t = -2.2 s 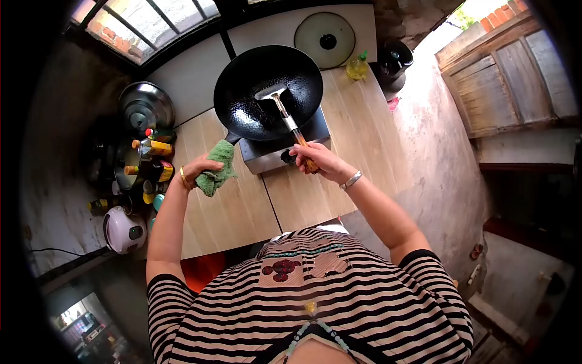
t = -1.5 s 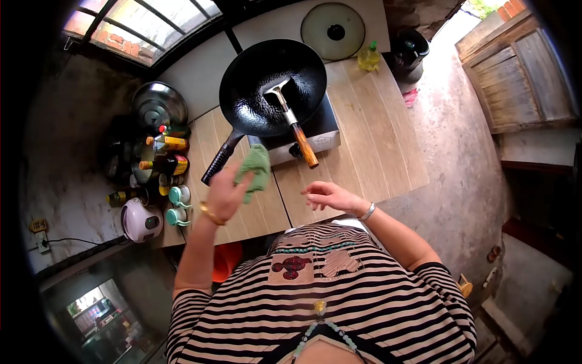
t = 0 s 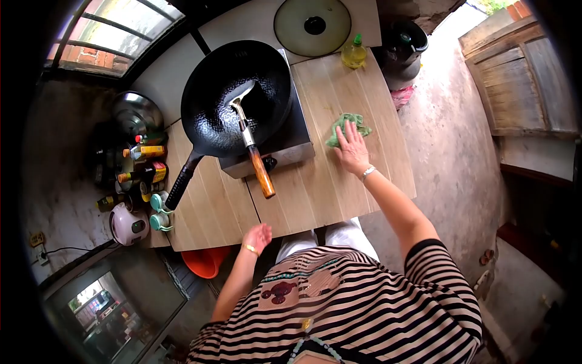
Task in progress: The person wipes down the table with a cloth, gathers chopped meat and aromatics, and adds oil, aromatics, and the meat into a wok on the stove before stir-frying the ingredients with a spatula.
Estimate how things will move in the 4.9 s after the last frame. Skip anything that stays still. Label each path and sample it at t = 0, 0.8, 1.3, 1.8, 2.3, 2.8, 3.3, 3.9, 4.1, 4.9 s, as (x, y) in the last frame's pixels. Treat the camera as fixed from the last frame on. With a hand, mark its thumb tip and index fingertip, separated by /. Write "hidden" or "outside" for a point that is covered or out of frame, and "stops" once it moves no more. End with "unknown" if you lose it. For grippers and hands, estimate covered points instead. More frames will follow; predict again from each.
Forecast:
green cloth: (348, 128) (336, 84) (385, 145) (373, 136) stops
metal spatula with wooden handle: (246, 136) (246, 136) (246, 136) (246, 136) (246, 136) (246, 136) (246, 136) (246, 136) (246, 136) (245, 106)
left hand: (260, 224)/(264, 225) (257, 258)/(259, 256) (261, 255)/(261, 253) (262, 279)/(262, 277) (193, 237)/(193, 230) (168, 205)/(173, 208) (169, 202)/(174, 205) (192, 226)/(191, 220) (217, 247)/(218, 244) (256, 282)/(257, 284)
right hand: (337, 149)/(340, 127) (326, 96)/(330, 80) (377, 158)/(381, 140) (349, 124)/(348, 113) (294, 207)/(289, 206) (326, 238)/(321, 233) (335, 223)/(330, 220) (299, 215)/(293, 211) (282, 195)/(275, 195) (265, 144)/(275, 134)

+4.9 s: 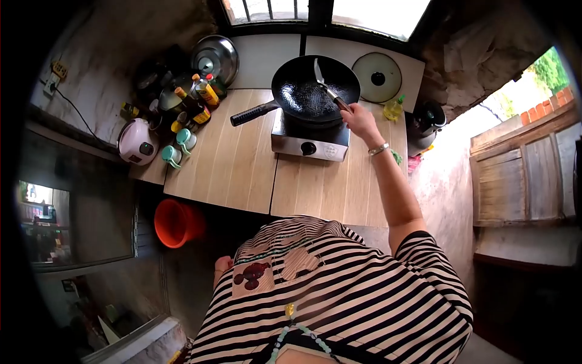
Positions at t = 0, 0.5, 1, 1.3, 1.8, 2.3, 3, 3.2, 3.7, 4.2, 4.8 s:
metal spatula with wooden handle: (331, 92) (327, 95) (324, 101) (331, 112) (325, 110) (325, 110) hidden hidden hidden hidden hidden
left hand: (230, 257)/(230, 259) (228, 254)/(230, 253) (231, 251)/(232, 250) (231, 255)/(232, 254) (238, 259)/(239, 259) (259, 301)/(261, 301) (265, 352)/(267, 351) (281, 361)/(282, 359) (282, 361)/(283, 359) outside outside
right hand: (342, 112)/(347, 113) (342, 111)/(340, 110) (351, 107)/(350, 113) (350, 129)/(342, 134) (335, 180)/(330, 184) (311, 220)/(312, 220) (264, 261)/(265, 260) (244, 271)/(245, 270) (198, 299)/(199, 298) (187, 329)/(189, 329) (199, 363)/(198, 362)

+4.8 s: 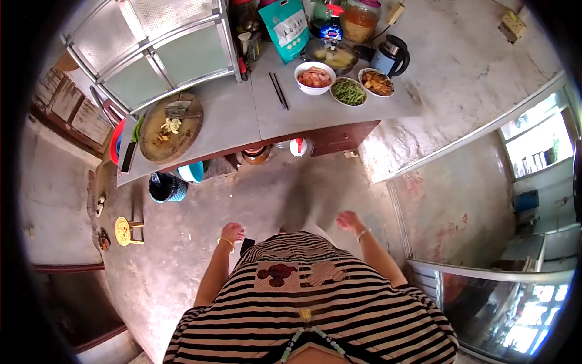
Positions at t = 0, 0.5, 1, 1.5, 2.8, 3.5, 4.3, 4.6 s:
white bowl of chopped meat: (315, 77) (315, 77) (310, 84) (254, 154) (198, 354) outside outside outside
left hand: (241, 228)/(241, 229) (240, 275)/(240, 277) (250, 239)/(249, 239) (278, 297)/(279, 296) (288, 359)/(289, 358) (330, 360)/(330, 359) (319, 360)/(320, 359) outside
right hand: (337, 223)/(338, 223) (318, 91)/(315, 96) (318, 93)/(313, 93) (274, 152)/(267, 156) (193, 347)/(200, 347) outside outside outside

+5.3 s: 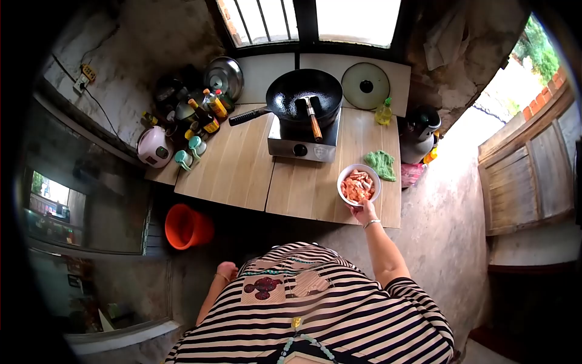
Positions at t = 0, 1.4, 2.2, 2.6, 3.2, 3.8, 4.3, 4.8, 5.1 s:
left hand: (235, 265)/(234, 266) (234, 259)/(234, 259) (236, 253)/(236, 253) (238, 266)/(239, 266) (240, 266)/(241, 263) (233, 259)/(228, 254) (236, 264)/(236, 263) (235, 267)/(236, 268) (237, 275)/(237, 275)
right hand: (360, 201)/(355, 197) (354, 253)/(353, 257) (355, 258)/(353, 261) (362, 269)/(360, 272) (358, 260)/(357, 261) (356, 261)/(355, 263) (350, 259)/(350, 260) (354, 257)/(354, 259) (348, 255)/(348, 256)

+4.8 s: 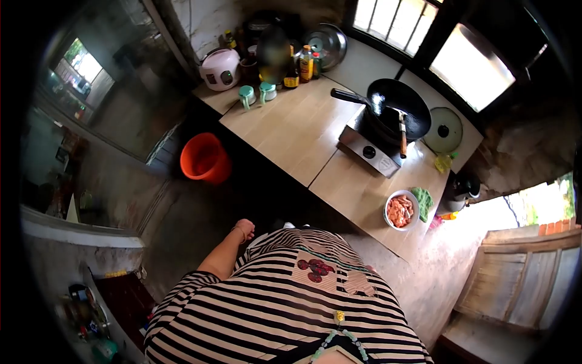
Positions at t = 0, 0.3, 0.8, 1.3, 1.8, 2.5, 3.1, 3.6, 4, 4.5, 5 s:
metal spatula with wooden handle: (402, 127) (402, 127) (402, 127) (402, 127) (419, 110) (401, 128) (391, 128) (334, 120) (303, 137) (311, 142) (319, 152)
left hand: (254, 226)/(254, 227) (248, 234)/(249, 234) (255, 233)/(256, 233) (244, 240)/(245, 241) (238, 235)/(238, 234) (231, 222)/(232, 226) (220, 215)/(220, 218) (219, 226)/(222, 229) (230, 258)/(228, 257) (234, 254)/(234, 255) (233, 255)/(234, 255)
right hand: (360, 268)/(359, 269) (362, 265)/(360, 265) (394, 199)/(386, 199) (411, 142)/(402, 147) (416, 142)/(405, 141) (399, 149)/(395, 157) (383, 145)/(379, 155) (328, 147)/(331, 156) (310, 162)/(315, 167) (319, 167)/(324, 171) (322, 170)/(327, 173)

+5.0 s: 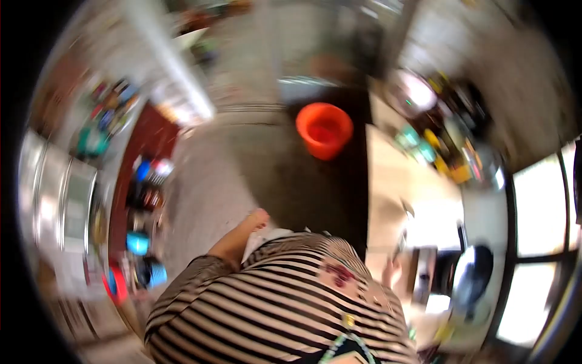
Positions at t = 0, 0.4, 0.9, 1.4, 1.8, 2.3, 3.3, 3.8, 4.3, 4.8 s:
left hand: (264, 219)/(264, 221) (258, 221)/(256, 220) (278, 210)/(280, 211) (273, 213)/(272, 212) (297, 215)/(297, 214) (292, 219)/(293, 218) (283, 224)/(283, 229) (260, 229)/(259, 230) (274, 214)/(273, 214) (329, 199)/(328, 204)
right hand: (389, 256)/(389, 261) (387, 263)/(389, 267) (386, 275)/(391, 274) (390, 276)/(396, 272) (378, 276)/(376, 277) (381, 275)/(376, 281) (365, 265)/(367, 272) (366, 263)/(370, 270) (363, 261)/(365, 269) (361, 241)/(359, 245)

